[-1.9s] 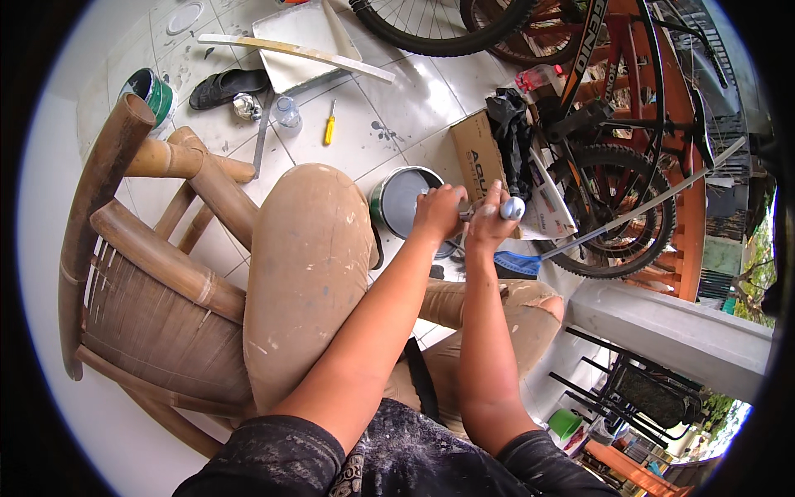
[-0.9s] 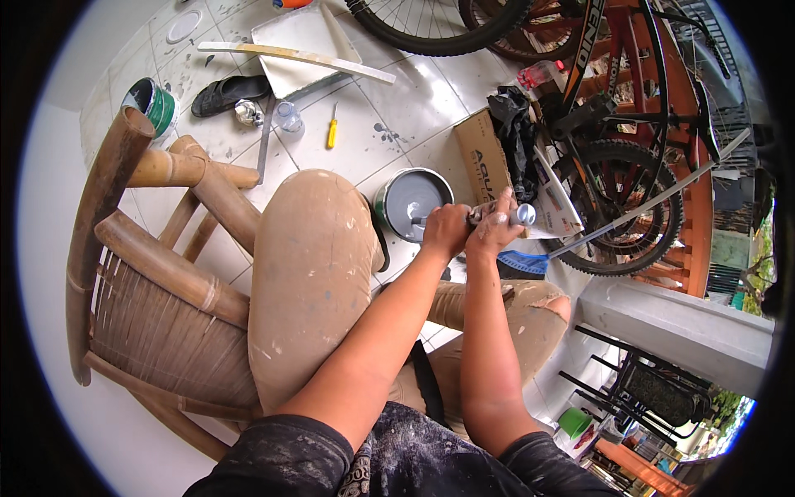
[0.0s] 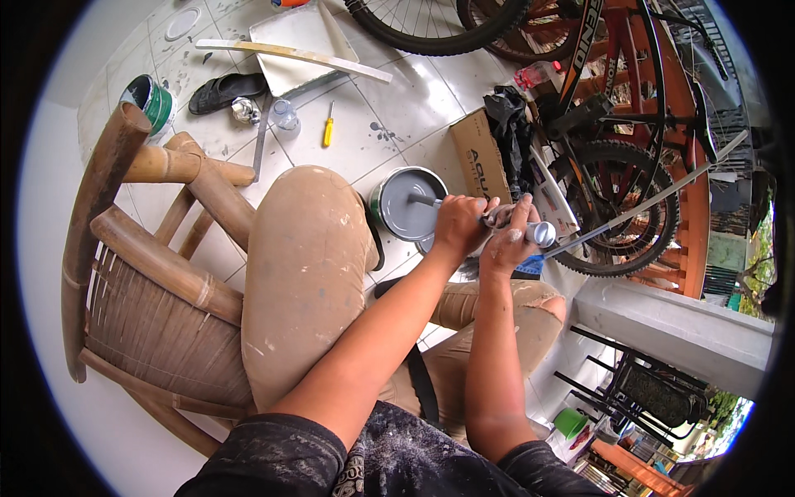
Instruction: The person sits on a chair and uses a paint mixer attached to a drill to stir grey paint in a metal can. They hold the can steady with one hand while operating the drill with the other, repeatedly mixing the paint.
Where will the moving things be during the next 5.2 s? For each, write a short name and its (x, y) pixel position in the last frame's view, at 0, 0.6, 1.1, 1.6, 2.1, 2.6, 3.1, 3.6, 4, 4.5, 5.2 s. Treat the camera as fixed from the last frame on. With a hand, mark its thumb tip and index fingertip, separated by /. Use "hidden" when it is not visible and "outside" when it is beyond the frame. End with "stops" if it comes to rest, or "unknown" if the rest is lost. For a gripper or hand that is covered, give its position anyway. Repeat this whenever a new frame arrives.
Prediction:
metal stirring pole with pale blue handle: (478, 216) (499, 220) (495, 216) (486, 235) (490, 230) (483, 223) (489, 234) (492, 236) (486, 240) (495, 236) (491, 246)
left hand: (496, 202)/(483, 220) (529, 214)/(512, 222) (528, 211)/(510, 218) (513, 236)/(502, 236) (511, 225)/(497, 232) (503, 218)/(492, 224) (505, 232)/(498, 232) (511, 238)/(504, 236) (506, 235)/(497, 241) (513, 238)/(507, 236) (511, 241)/(503, 243)
right hand: (528, 197)/(511, 216) (569, 205)/(549, 223) (569, 204)/(546, 222) (567, 215)/(551, 224) (544, 206)/(526, 227) (537, 207)/(518, 223) (549, 223)/(531, 237) (562, 238)/(540, 249) (557, 234)/(541, 245) (566, 240)/(547, 251) (565, 239)/(548, 250)

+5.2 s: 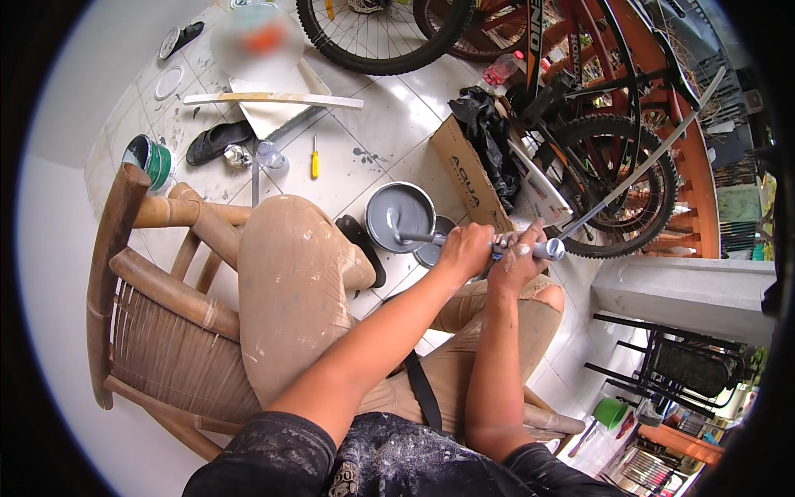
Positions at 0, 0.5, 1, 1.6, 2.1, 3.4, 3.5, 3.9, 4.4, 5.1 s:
left hand: (497, 236)/(490, 240) (494, 234)/(489, 237) (499, 233)/(494, 234) (501, 234)/(497, 233) (505, 232)/(501, 233) (504, 240)/(502, 243) (503, 242)/(499, 245) (503, 240)/(502, 245) (494, 246)/(492, 246) (476, 242)/(474, 238)
right hand: (545, 222)/(529, 236) (546, 222)/(530, 236) (551, 222)/(534, 236) (550, 221)/(535, 236) (561, 226)/(543, 239) (558, 226)/(543, 241) (560, 227)/(546, 244) (560, 225)/(543, 240) (548, 226)/(532, 242) (519, 218)/(505, 236)

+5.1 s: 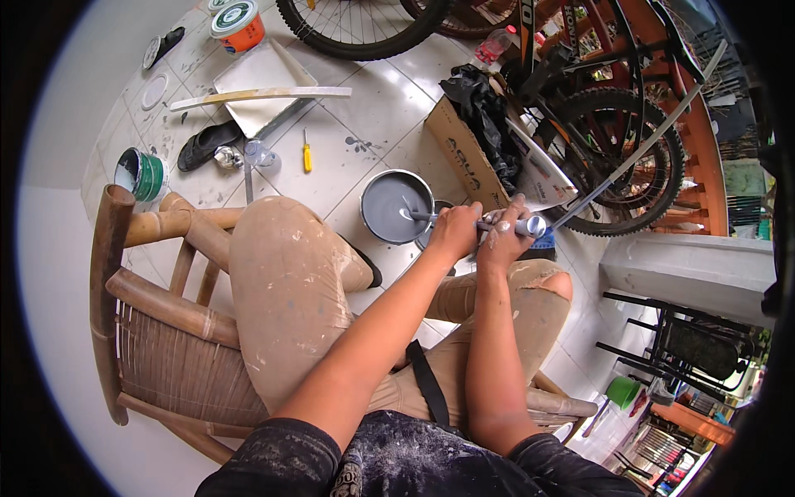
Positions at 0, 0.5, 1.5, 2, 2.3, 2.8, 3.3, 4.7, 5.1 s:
metal stirring pole with pale blue handle: (471, 222) (481, 212) (471, 225) (471, 220) (485, 207) (476, 215) (496, 234) (528, 239) (513, 230)
left hand: (478, 223)/(475, 219) (495, 213)/(494, 209) (486, 228)/(485, 221) (482, 222)/(478, 215) (508, 211)/(510, 208) (495, 220)/(499, 210) (516, 236)/(518, 227) (555, 265)/(560, 247) (540, 251)/(551, 230)
right hand: (522, 197)/(508, 217) (550, 198)/(535, 213) (543, 199)/(531, 214) (522, 189)/(511, 206) (578, 195)/(560, 207) (557, 190)/(542, 209) (584, 221)/(563, 239) (661, 251)/(650, 244) (647, 263)/(643, 227)

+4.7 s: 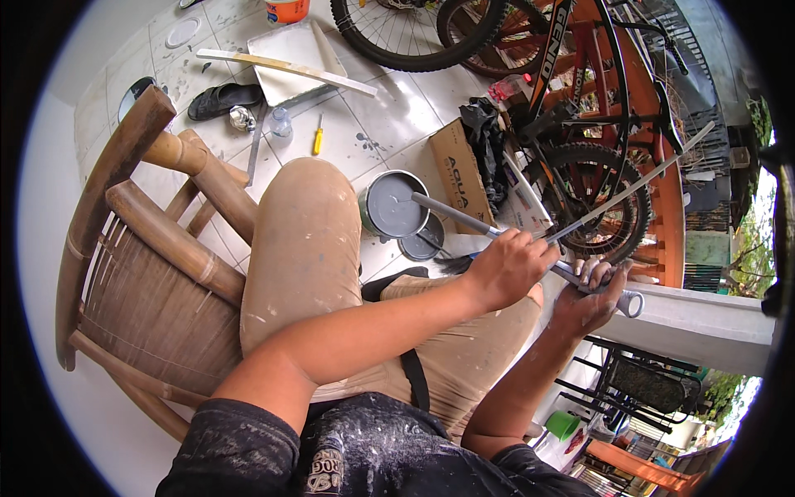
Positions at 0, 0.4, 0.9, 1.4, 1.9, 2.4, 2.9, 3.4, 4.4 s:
metal stirring pole with pale blue handle: (522, 247) (510, 238) (514, 204) (478, 129) (470, 122) (468, 123) (465, 124) (464, 122) (455, 116)
left hand: (540, 272)/(545, 258) (529, 258)/(540, 243) (523, 213)/(525, 198) (491, 139)/(487, 130) (484, 135)/(478, 126) (483, 138)/(475, 128) (482, 140)/(471, 128) (481, 137)/(469, 126) (477, 136)/(459, 124)
right hand: (626, 266)/(617, 261) (615, 274)/(612, 250) (542, 352)/(569, 326) (480, 353)/(528, 339) (480, 347)/(524, 332) stops

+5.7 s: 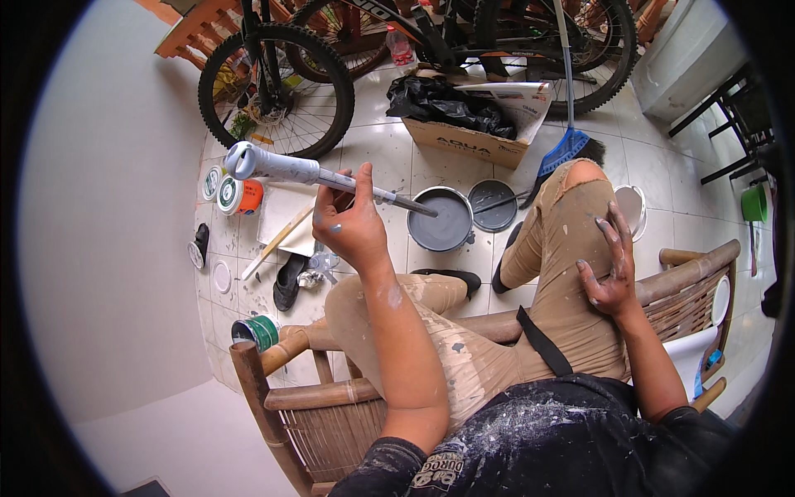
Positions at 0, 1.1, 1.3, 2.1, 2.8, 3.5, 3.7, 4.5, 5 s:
metal stirring pole with pale blue handle: (343, 183) (340, 184) (344, 183) (393, 174) (441, 176) (460, 187) (464, 173) (478, 192) (475, 184)
left hand: (365, 168)/(355, 176) (362, 169)/(351, 176) (368, 167)/(356, 176) (410, 177)/(403, 177) (450, 191)/(449, 185) (465, 195)/(460, 188) (474, 175)/(465, 173) (484, 187)/(481, 183) (482, 182)/(479, 174)

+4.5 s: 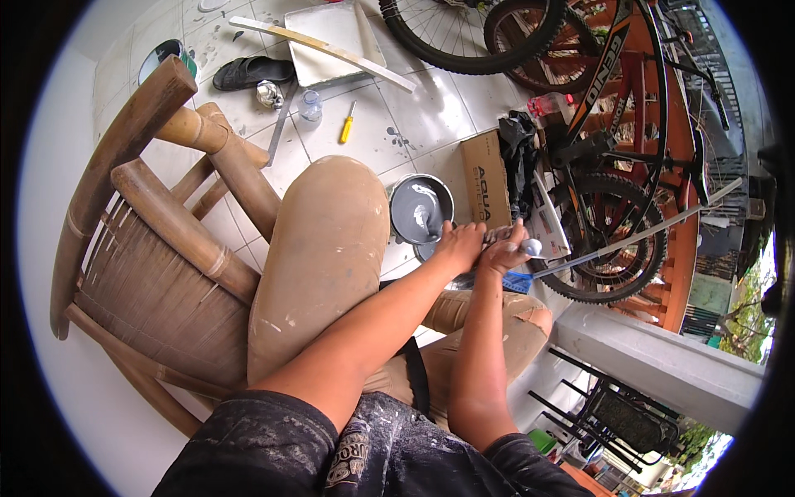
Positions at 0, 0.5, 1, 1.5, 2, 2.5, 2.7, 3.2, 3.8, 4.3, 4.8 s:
metal stirring pole with pale blue handle: (478, 241) (483, 235) (491, 233) (493, 232) (497, 236) (501, 237) (477, 248) (486, 230) (493, 234) (473, 254) (473, 250)
left hand: (480, 242)/(479, 236) (486, 239)/(489, 232) (498, 239)/(501, 234) (504, 238)/(506, 232) (512, 244)/(513, 239) (514, 247)/(515, 240) (481, 247)/(481, 241) (492, 235)/(494, 227) (506, 243)/(508, 236) (484, 262)/(484, 255) (479, 251)/(482, 245)
right hand: (528, 220)/(515, 235) (534, 221)/(522, 234) (554, 230)/(535, 240) (555, 235)/(538, 249) (571, 247)/(548, 253) (572, 253)/(551, 260) (533, 242)/(514, 247) (540, 226)/(524, 235) (566, 250)/(549, 253) (539, 259)/(527, 262) (526, 243)/(515, 250)

